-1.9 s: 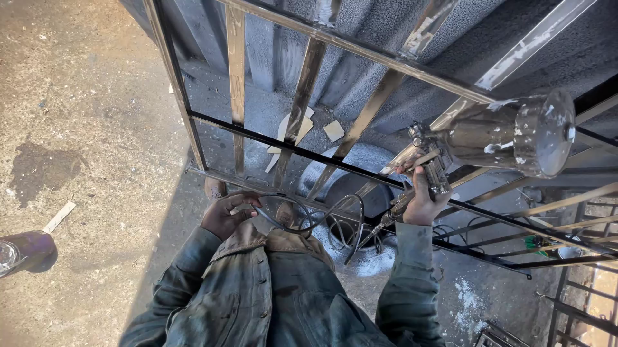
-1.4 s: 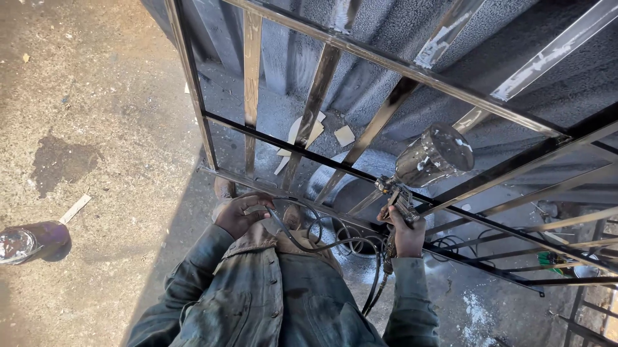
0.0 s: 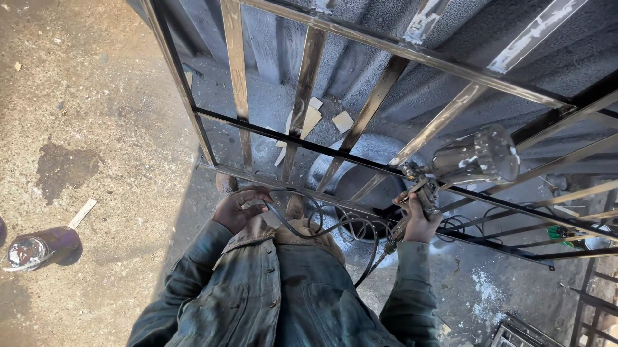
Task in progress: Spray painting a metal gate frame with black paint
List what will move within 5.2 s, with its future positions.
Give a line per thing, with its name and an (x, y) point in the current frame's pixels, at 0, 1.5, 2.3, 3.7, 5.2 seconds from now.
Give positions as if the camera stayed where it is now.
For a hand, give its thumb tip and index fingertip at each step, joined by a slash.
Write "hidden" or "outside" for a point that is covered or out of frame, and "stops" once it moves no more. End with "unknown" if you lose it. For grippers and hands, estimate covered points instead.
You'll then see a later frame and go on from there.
paint spray gun with metal cup: (442, 172) (512, 169) (429, 193) (566, 188) (481, 123)
coiled air hose: (328, 228) (344, 218) (339, 233) (345, 207) (345, 211)
right hand: (412, 193)/(408, 195) (465, 188)/(470, 189) (404, 216)/(402, 218) (496, 193)/(506, 187) (440, 163)/(444, 155)

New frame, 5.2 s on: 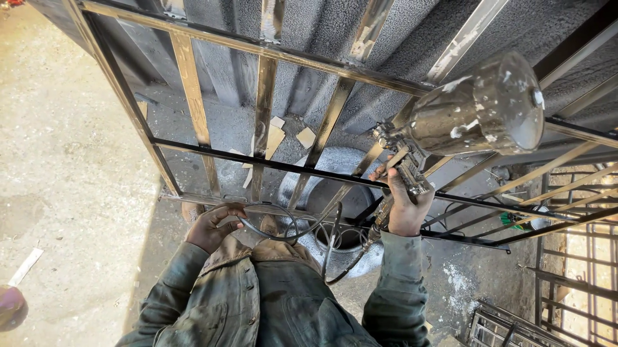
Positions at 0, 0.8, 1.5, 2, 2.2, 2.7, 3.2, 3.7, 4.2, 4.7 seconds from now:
paint spray gun with metal cup: (425, 133) (402, 129) (385, 131) (313, 114) (253, 95) (128, 44) (233, 75) (221, 82) outside outside
coiled air hose: (317, 227) (279, 220) (225, 191) (172, 185) (149, 188) (132, 187) (147, 189) (141, 189) (100, 169) (160, 171)
left hand: (244, 223)/(245, 217) (215, 221)/(215, 215) (164, 198)/(162, 189) (127, 175)/(134, 172) (115, 172)/(124, 169) (112, 169)/(121, 162) (115, 174)/(123, 169) (117, 176)/(122, 172) (109, 175)/(115, 170) (138, 176)/(143, 170)
right hand: (396, 172)/(399, 164) (358, 149)/(383, 163) (340, 160)/(365, 170) (270, 137)/(279, 142) (212, 130)/(221, 124) (105, 93)/(113, 97) (195, 119)/(205, 114) (186, 121)/(190, 125) (60, 40)/(84, 48) (170, 29)/(198, 45)

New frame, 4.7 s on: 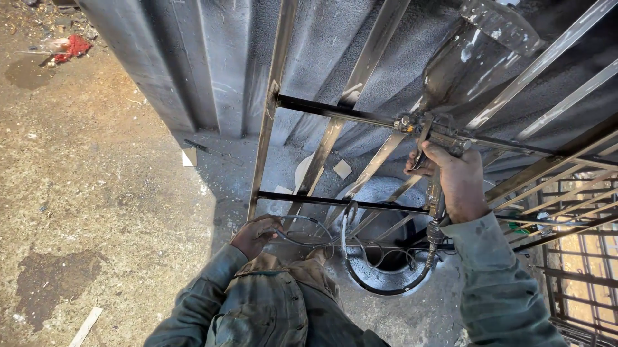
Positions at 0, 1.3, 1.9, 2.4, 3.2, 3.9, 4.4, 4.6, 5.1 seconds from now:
paint spray gun with metal cup: (444, 101) (426, 86) (522, 118) (573, 130) outside (546, 121) outside outside (570, 130)
coiled air hose: (344, 231) (361, 231) (424, 224) (450, 222) (454, 214) (449, 226) (439, 195) (440, 204) (445, 220)
left hand: (279, 232)/(282, 226) (290, 232)/(299, 229) (332, 225)/(340, 223) (353, 225)/(360, 222) (356, 228)/(368, 231) (357, 224)/(361, 222) (347, 219)/(353, 217) (346, 219)/(351, 215) (347, 223)/(353, 221)
right hand: (422, 140)/(413, 141) (418, 121)/(417, 119) (503, 144)/(504, 144) (555, 153)/(550, 155) (594, 159)/(592, 162) (542, 163)/(524, 148) outside (586, 145)/(591, 137) (539, 167)/(538, 164)

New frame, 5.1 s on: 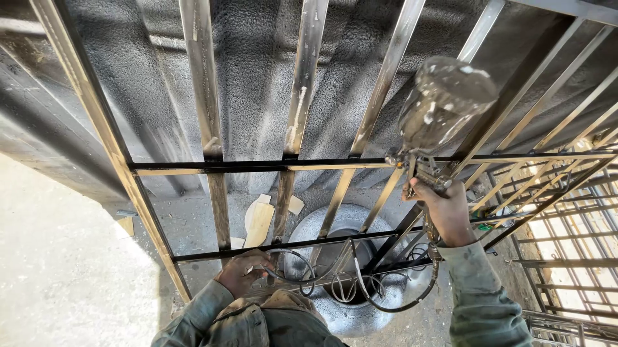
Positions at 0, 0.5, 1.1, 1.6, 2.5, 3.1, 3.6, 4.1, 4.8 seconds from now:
paint spray gun with metal cup: (425, 143) (527, 56) (449, 137) (527, 54) (446, 124) (445, 148) (474, 148) (453, 165) (594, 76)
coiled air hose: (350, 253) (322, 227) (348, 250) (324, 230) (328, 258) (328, 262) (333, 256) (359, 270) (367, 224)
left hand: (266, 273)/(272, 269) (260, 269)/(266, 264) (264, 272)/(270, 269) (260, 271)/(266, 266) (262, 272)/(267, 268) (263, 273)/(267, 270) (267, 272)/(272, 268) (283, 269)/(289, 269) (298, 263)/(304, 261)
right hand: (410, 183)/(410, 180) (484, 101)/(480, 101) (429, 178)/(424, 179) (485, 100)/(479, 103) (415, 168)/(415, 164) (415, 185)/(413, 179) (441, 185)/(435, 180) (430, 203)/(429, 195) (548, 115)/(568, 134)

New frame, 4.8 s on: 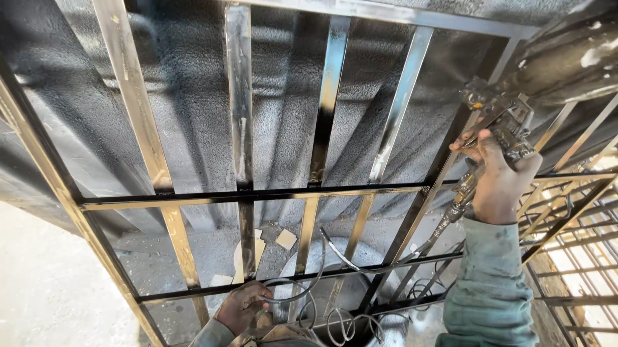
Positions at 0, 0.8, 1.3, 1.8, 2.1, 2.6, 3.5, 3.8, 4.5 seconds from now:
paint spray gun with metal cup: (521, 92) (449, 184) (487, 147) (441, 191) (467, 163) (496, 83) (361, 102) (347, 167) (481, 147)
coiled air hose: (323, 255) (359, 287) (339, 273) (355, 293) (345, 284) (325, 258) (321, 262) (319, 281) (335, 278)
left hand: (265, 301)/(271, 299) (275, 303)/(282, 300) (271, 304)/(276, 301) (277, 308)/(281, 306) (278, 309)/(281, 306) (270, 305)/(272, 300) (267, 305)/(269, 301) (262, 312)/(266, 305) (270, 310)/(272, 306)
right hand: (486, 133)/(512, 152) (429, 222)/(428, 219) (455, 187)/(454, 183) (422, 228)/(421, 229) (440, 201)/(438, 196) (452, 125)/(456, 118) (371, 153)/(388, 129) (359, 209)/(366, 189) (453, 180)/(462, 182)

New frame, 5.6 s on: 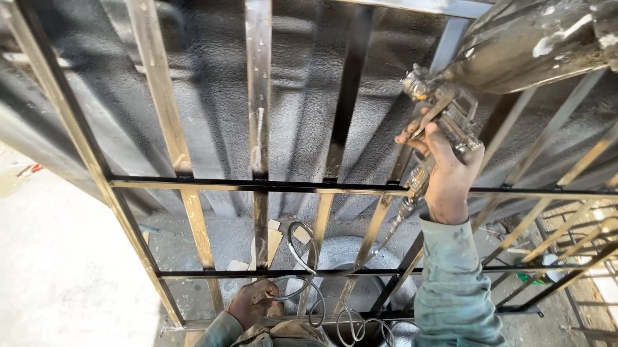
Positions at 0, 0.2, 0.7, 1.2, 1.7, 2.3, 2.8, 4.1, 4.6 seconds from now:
paint spray gun with metal cup: (462, 82) (407, 76) (360, 74) (343, 149) (355, 123) (323, 172) (334, 106) (226, 152) (231, 182)
coiled air hose: (307, 265) (300, 273) (278, 277) (290, 294) (275, 297) (290, 302) (275, 286) (271, 276) (274, 300)
left hand: (275, 300)/(275, 296) (267, 301)/(274, 297) (258, 306)/(260, 300) (264, 308)/(268, 305) (261, 309)/(266, 306) stops
right hand: (430, 126)/(424, 113) (382, 129)/(376, 119) (340, 125)/(337, 115) (333, 194)/(330, 186) (333, 173)/(332, 161) (316, 212)/(312, 217) (316, 154)/(313, 156) (256, 184)/(267, 162) (273, 237)/(269, 198)

